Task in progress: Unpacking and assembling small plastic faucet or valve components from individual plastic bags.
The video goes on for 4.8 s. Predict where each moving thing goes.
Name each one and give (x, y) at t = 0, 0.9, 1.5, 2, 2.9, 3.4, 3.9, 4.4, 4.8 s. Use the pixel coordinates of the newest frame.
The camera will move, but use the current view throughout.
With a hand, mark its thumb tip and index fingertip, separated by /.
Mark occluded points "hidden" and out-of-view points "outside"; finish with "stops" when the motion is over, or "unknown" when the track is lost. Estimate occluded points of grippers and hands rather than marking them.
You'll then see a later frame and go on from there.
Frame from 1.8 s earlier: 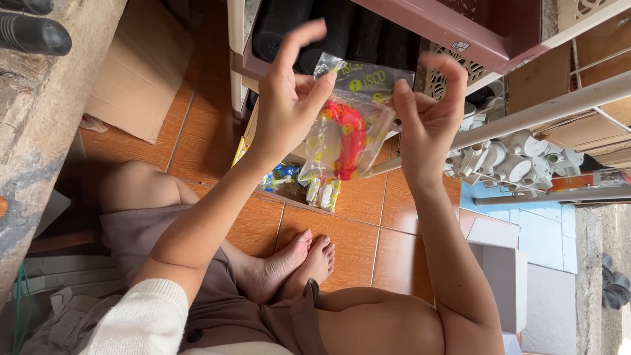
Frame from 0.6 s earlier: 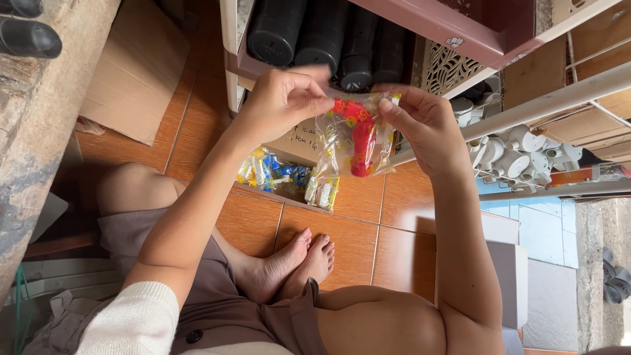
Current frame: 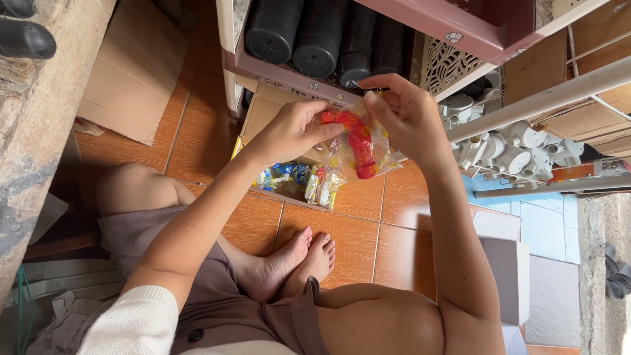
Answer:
red faucet in clear printed bag: (357, 136) (347, 113) (322, 122) (343, 156) (337, 113) (341, 110) (372, 103) (354, 112) (345, 118)
left hand: (343, 131)/(344, 127) (327, 103)/(325, 59) (324, 110)/(342, 106) (343, 146)/(349, 137) (330, 78)/(334, 70) (333, 70)/(343, 59) (346, 109)/(366, 112) (333, 113)/(343, 68) (331, 113)/(328, 93)
right hand: (369, 97)/(360, 85) (364, 104)/(366, 71) (353, 104)/(344, 81) (345, 122)/(352, 119) (378, 89)/(365, 85) (362, 113)/(367, 84) (392, 110)/(408, 71) (369, 122)/(381, 85) (367, 119)/(373, 108)

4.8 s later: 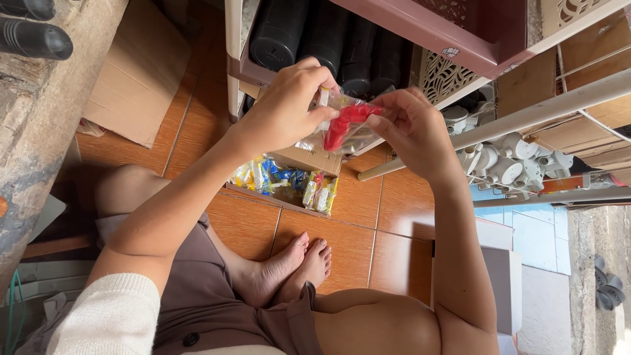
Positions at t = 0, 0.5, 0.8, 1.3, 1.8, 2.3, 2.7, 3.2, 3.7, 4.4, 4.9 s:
red faucet in clear printed bag: (347, 119) (361, 107) (364, 100) (351, 116) (369, 81) outside hidden hidden hidden hidden hidden
left hand: (333, 114)/(331, 95) (344, 113)/(341, 81) (357, 115)/(361, 93) (351, 106)/(344, 101) (333, 44)/(346, 57) (348, 46)/(361, 16) outside unknown
right hand: (369, 121)/(374, 110) (392, 93)/(383, 99) (404, 83)/(387, 102) (376, 117)/(370, 91) (387, 92)/(378, 82) (412, 73)/(400, 61) outside unknown

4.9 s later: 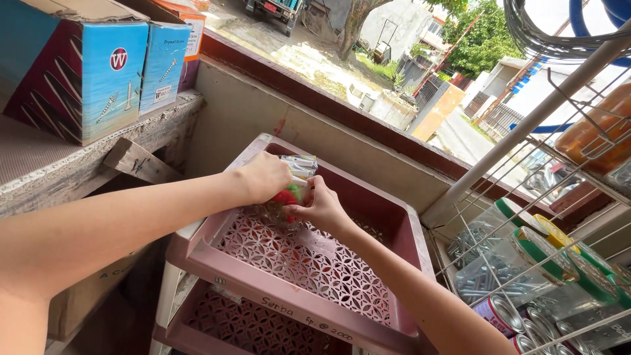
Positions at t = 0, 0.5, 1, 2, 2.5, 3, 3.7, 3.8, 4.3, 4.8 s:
red faucet in clear printed bag: (285, 197) (287, 201) (283, 205) (277, 212) (277, 212) hidden hidden hidden hidden hidden
left hand: (278, 179)/(272, 183) (268, 184)/(265, 182) (267, 219)/(277, 166) (306, 170)/(319, 116) unknown
right hand: (288, 209)/(306, 186) (290, 212)/(311, 188) (283, 219)/(292, 169) (325, 191)/(332, 141) (399, 206)/(420, 165) (300, 318)/(336, 295) outside outside outside outside

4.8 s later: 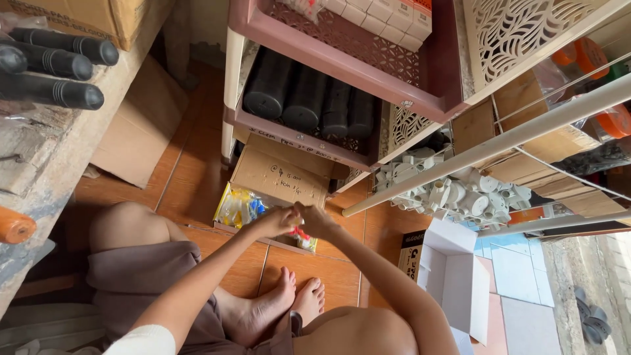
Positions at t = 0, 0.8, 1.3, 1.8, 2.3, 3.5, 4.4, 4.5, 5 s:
red faucet with white handle: (300, 229) (307, 198) (317, 201) (303, 217) (299, 215) (314, 215) (325, 198) (341, 189) (335, 185)
clear plastic bag with yellow print: (300, 232) (310, 190) (315, 194) (305, 208) (307, 211) (311, 223) (291, 206) (276, 192) (270, 220)
left hand: (292, 228)/(293, 221) (296, 195)/(294, 186) (295, 203)/(296, 189) (294, 207)/(288, 187) (300, 213)/(297, 204) (292, 213)/(294, 218) (288, 205)/(280, 209) (273, 201)/(267, 200) (298, 233)/(284, 228)
right hand: (297, 225)/(296, 214) (319, 180)/(325, 177) (331, 168)/(328, 166) (326, 200)/(321, 197) (316, 197)/(315, 197) (326, 206)/(316, 186) (333, 202)/(332, 188) (346, 189)/(347, 178) (340, 178)/(341, 164)

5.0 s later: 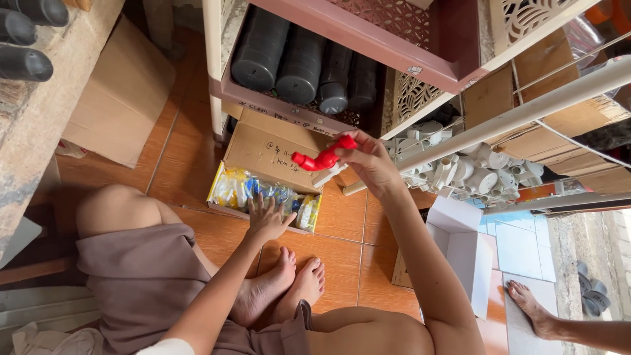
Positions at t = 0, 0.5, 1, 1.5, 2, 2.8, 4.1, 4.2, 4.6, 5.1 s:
red faucet with white handle: (325, 159) (320, 157) (365, 121) (352, 155) (321, 178) (340, 159) (323, 159) (317, 157) (312, 158) (289, 152)
clear plastic bag with yellow print: (266, 197) (266, 201) (241, 213) stops
left hand: (295, 210)/(282, 205) (291, 232)/(288, 208) (338, 153)/(341, 100) (331, 172)/(334, 144) (306, 191)/(308, 163) (320, 206)/(319, 164) (310, 197)/(308, 157) (299, 184)/(302, 156) (290, 176)/(298, 164) (270, 177)/(259, 158)
right hand: (336, 152)/(338, 137) (317, 158)/(324, 131) (357, 139)/(370, 109) (333, 179)/(341, 134) (314, 191)/(301, 163) (316, 174)/(321, 149) (308, 175)/(307, 148) (305, 174)/(303, 147) (299, 173)/(298, 149) (304, 177)/(316, 142)

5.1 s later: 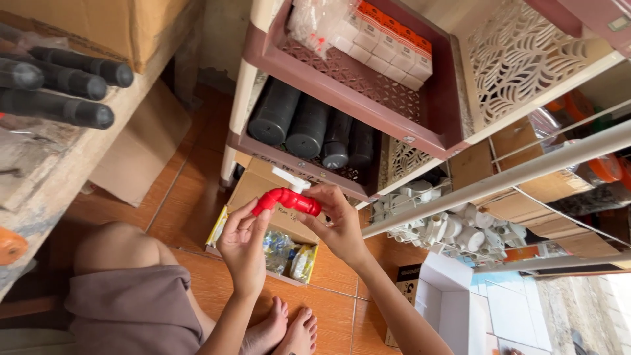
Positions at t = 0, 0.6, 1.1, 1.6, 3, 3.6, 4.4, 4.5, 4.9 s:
red faucet with white handle: (287, 198) (294, 222) stops
left hand: (269, 219)/(260, 202) (307, 228)/(299, 216) (307, 228)/(303, 216) (305, 230)/(303, 217) (304, 230)/(303, 216) (303, 231)/(303, 220) (301, 231)/(301, 219) (301, 232)/(300, 220) (296, 226)/(293, 214)
right hand: (298, 220)/(310, 191) (281, 245)/(280, 210) (277, 253)/(277, 228) (274, 252)/(277, 230) (275, 253)/(275, 234) (274, 252)/(275, 229) (273, 255)/(275, 233) (273, 254)/(275, 232) (281, 250)/(283, 229)

